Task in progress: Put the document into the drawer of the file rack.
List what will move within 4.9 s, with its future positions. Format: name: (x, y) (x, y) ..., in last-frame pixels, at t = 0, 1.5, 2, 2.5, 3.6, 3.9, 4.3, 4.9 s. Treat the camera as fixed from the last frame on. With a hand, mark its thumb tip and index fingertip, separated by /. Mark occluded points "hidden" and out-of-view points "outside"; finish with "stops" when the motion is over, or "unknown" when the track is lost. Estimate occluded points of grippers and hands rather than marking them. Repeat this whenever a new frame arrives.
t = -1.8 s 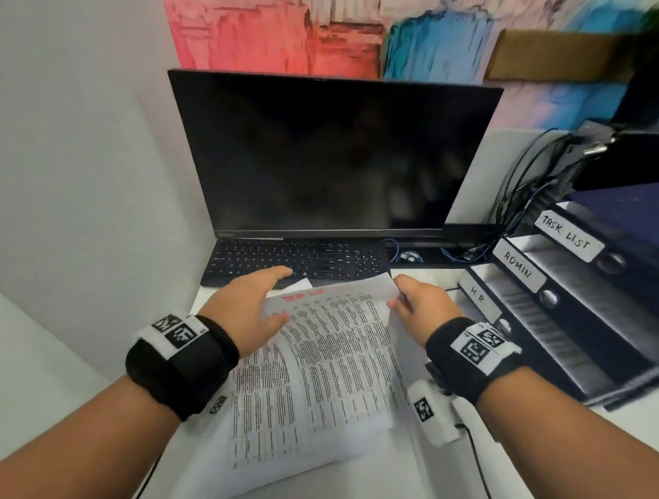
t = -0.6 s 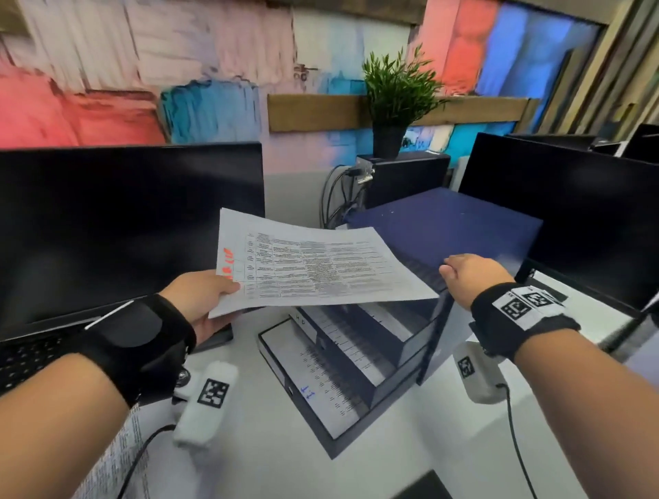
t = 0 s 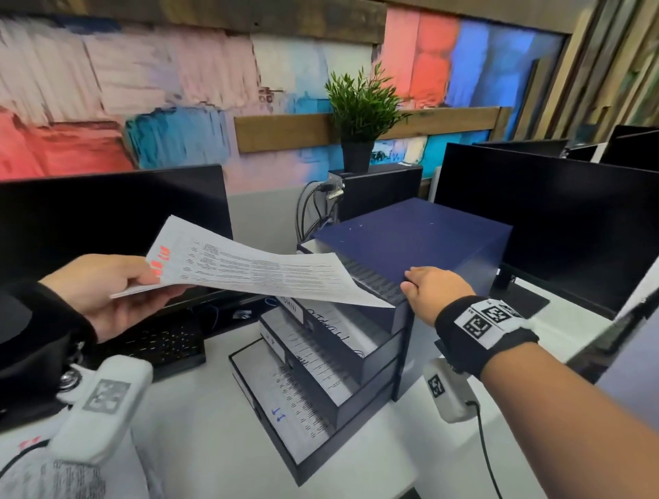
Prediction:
printed sheet headed TASK LIST in red: (255, 270) (339, 275) (360, 279) (376, 282) hidden hidden hidden hidden
left hand: (158, 280)/(179, 268) (309, 261)/(317, 257) (335, 293)/(346, 262) (328, 298)/(361, 280) (101, 462)/(120, 422) outside outside outside
right hand: (404, 278)/(406, 271) (413, 279)/(405, 267) (413, 279)/(405, 270) (412, 281)/(404, 267) (188, 404)/(192, 396) outside/(144, 475) outside/(151, 477) outside/(155, 473)

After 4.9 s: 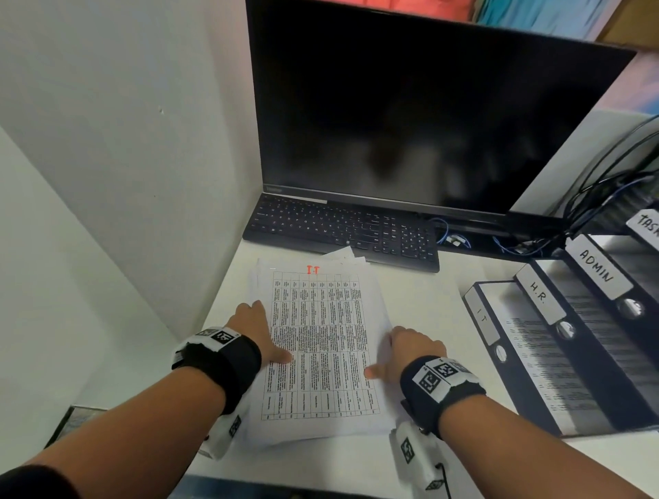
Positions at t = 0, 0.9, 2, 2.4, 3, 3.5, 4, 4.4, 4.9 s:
printed sheets headed IT in red: (319, 348) (321, 348) (319, 360) (339, 383) (353, 397) (351, 399) (353, 392) (358, 389) (376, 367)
left hand: (292, 355)/(259, 311) (286, 306)/(268, 279) (268, 287)/(280, 271) (292, 310)/(279, 309) (273, 302)/(276, 297) (267, 288)/(287, 291) (282, 289)/(315, 269) (346, 286)/(345, 294) (385, 276)/(382, 290)
right hand: (363, 368)/(396, 344) (370, 358)/(392, 349) (373, 358)/(392, 344) (379, 338)/(404, 303) (407, 313)/(417, 304) (414, 344)/(414, 336) (405, 305)/(395, 306) (422, 303)/(414, 271) (469, 310)/(468, 295)

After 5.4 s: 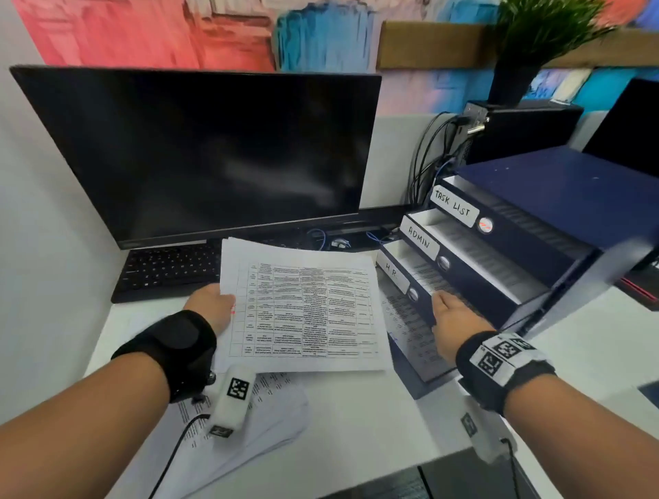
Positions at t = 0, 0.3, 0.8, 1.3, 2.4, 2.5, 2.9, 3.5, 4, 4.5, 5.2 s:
printed sheets headed IT in red: (304, 309) (303, 302) (342, 338) (340, 318) (406, 330) (407, 330) (411, 332) (406, 329) stops
printed sheet headed ADMIN in black: (227, 417) (227, 417) (227, 417) (227, 417) (227, 417) (227, 417) (227, 417) (227, 417) (227, 417) (227, 417) (195, 378)
left hand: (228, 295)/(233, 292) (236, 309)/(234, 307) (266, 322)/(277, 318) (269, 309)/(286, 303) (368, 326)/(381, 302) (373, 326)/(382, 305) (388, 316)/(389, 314) (386, 327)/(384, 330) (389, 328)/(388, 309) (217, 361)/(217, 348) (177, 391)/(145, 359)
right hand: (439, 322)/(435, 288) (446, 337)/(442, 290) (439, 338)/(440, 292) (446, 338)/(439, 290) (448, 342)/(437, 293) (447, 342)/(437, 292) (444, 345)/(438, 293) (441, 348)/(438, 299) (434, 339)/(434, 292) (277, 369)/(277, 361) (263, 377)/(271, 354)

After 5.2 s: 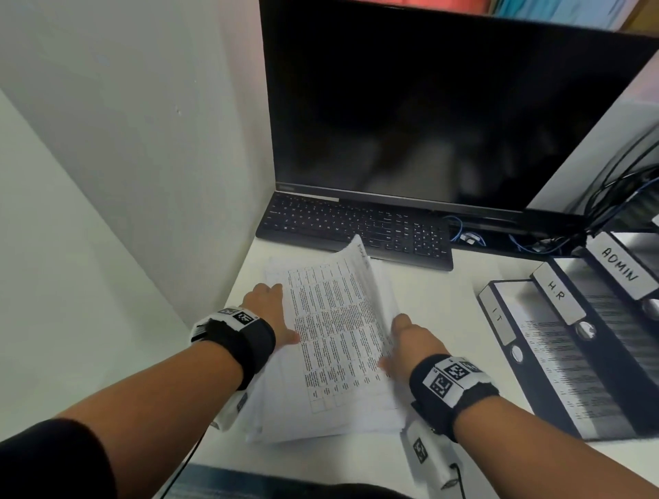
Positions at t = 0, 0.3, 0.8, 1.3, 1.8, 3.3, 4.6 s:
printed sheet headed ADMIN in black: (332, 334) (350, 343) (366, 352) (364, 383) (380, 393) (608, 266) outside
left hand: (304, 336)/(280, 297) (301, 306)/(282, 278) (309, 304)/(325, 297) (325, 312)/(334, 319) (388, 299)/(391, 285) (560, 220)/(571, 207) (611, 227)/(601, 179)
right hand: (385, 355)/(395, 334) (405, 367)/(415, 364) (400, 365)/(425, 308) (400, 324)/(404, 289) (459, 317)/(435, 308) outside outside

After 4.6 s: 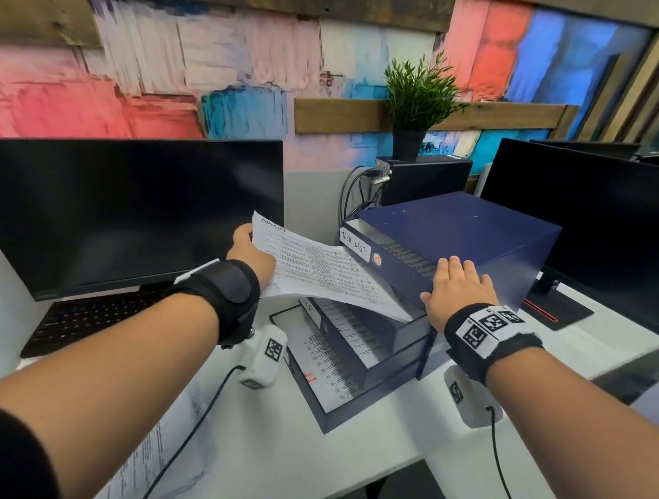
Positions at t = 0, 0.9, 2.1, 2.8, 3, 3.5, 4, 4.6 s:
printed sheet headed ADMIN in black: (321, 270) (375, 289) (341, 279) stops
printed sheets headed I.T in red: (144, 458) (144, 458) (144, 458) (144, 458) (144, 458) (60, 442) (56, 442) (43, 441)
left hand: (264, 256)/(255, 227) (336, 301)/(356, 282) (249, 340)/(266, 310) (82, 447)/(50, 441) (76, 451)/(32, 444) (73, 436)/(35, 430) (43, 431)/(24, 413) (43, 424)/(20, 433)
right hand: (424, 288)/(443, 255) (423, 289)/(444, 257) (302, 306)/(312, 269) (174, 447)/(178, 434) (180, 449)/(180, 433) (187, 446)/(182, 427) (192, 446)/(186, 428) (186, 441)/(187, 436)

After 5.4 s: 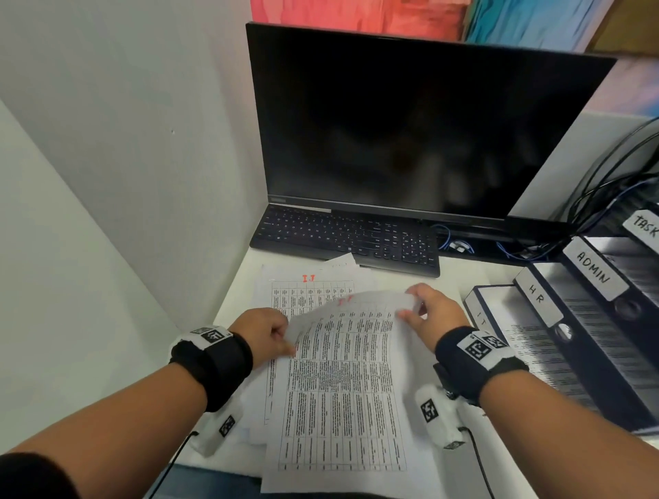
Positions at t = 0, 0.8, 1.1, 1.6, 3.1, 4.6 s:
printed sheets headed I.T in red: (345, 389) (342, 405) (345, 398) (343, 392) (341, 406) (349, 377)
left hand: (294, 349)/(280, 343) (279, 306)/(268, 292) (277, 298)/(267, 265) (265, 279)/(269, 277) (307, 303)/(316, 304) (272, 292)/(264, 275)
right hand: (400, 310)/(403, 297) (424, 332)/(410, 337) (423, 330)/(410, 335) (420, 328)/(407, 332) (399, 314)/(411, 315) (411, 335)/(401, 317)

